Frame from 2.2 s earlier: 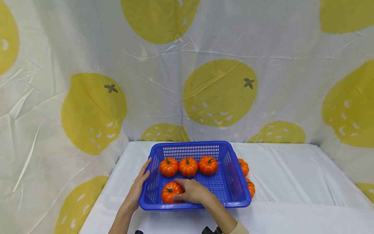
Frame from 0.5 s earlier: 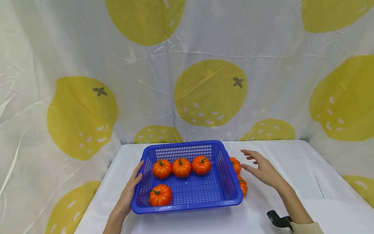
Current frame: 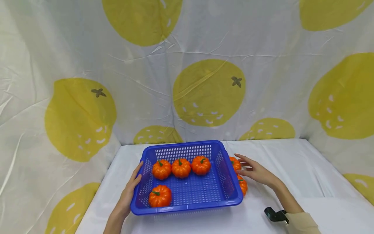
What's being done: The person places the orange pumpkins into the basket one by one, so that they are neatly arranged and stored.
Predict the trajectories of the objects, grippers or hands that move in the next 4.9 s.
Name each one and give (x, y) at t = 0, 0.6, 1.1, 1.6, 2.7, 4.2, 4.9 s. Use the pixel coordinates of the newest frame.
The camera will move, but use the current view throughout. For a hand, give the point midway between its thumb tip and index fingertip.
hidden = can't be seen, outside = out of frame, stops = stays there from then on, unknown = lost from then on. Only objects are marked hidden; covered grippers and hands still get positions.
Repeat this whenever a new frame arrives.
small orange pumpkin: (234, 166) (234, 166) (234, 165) (235, 164) (242, 168) (239, 158) (211, 161)
right hand: (241, 164) (238, 164) (238, 164) (239, 164) (248, 166) (244, 154) (216, 158)

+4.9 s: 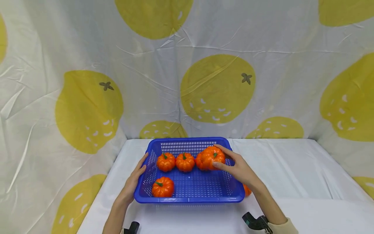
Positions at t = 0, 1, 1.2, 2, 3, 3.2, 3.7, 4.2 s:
small orange pumpkin: (213, 158) (189, 174) (188, 177) (191, 181) (184, 184) stops
right hand: (219, 155) (191, 171) (191, 174) (194, 180) (192, 179) (194, 174) (218, 154) (252, 160)

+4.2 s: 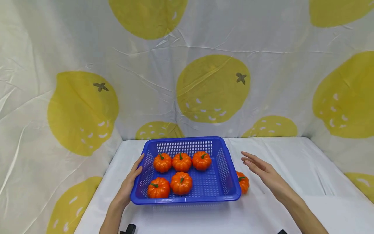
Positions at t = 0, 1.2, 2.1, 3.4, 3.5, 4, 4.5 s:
small orange pumpkin: (241, 183) (242, 183) (247, 178) (224, 149) (222, 148) (209, 155) (203, 168)
right hand: (248, 158) (248, 180) (255, 174) (235, 147) (232, 147) (218, 152) (211, 164)

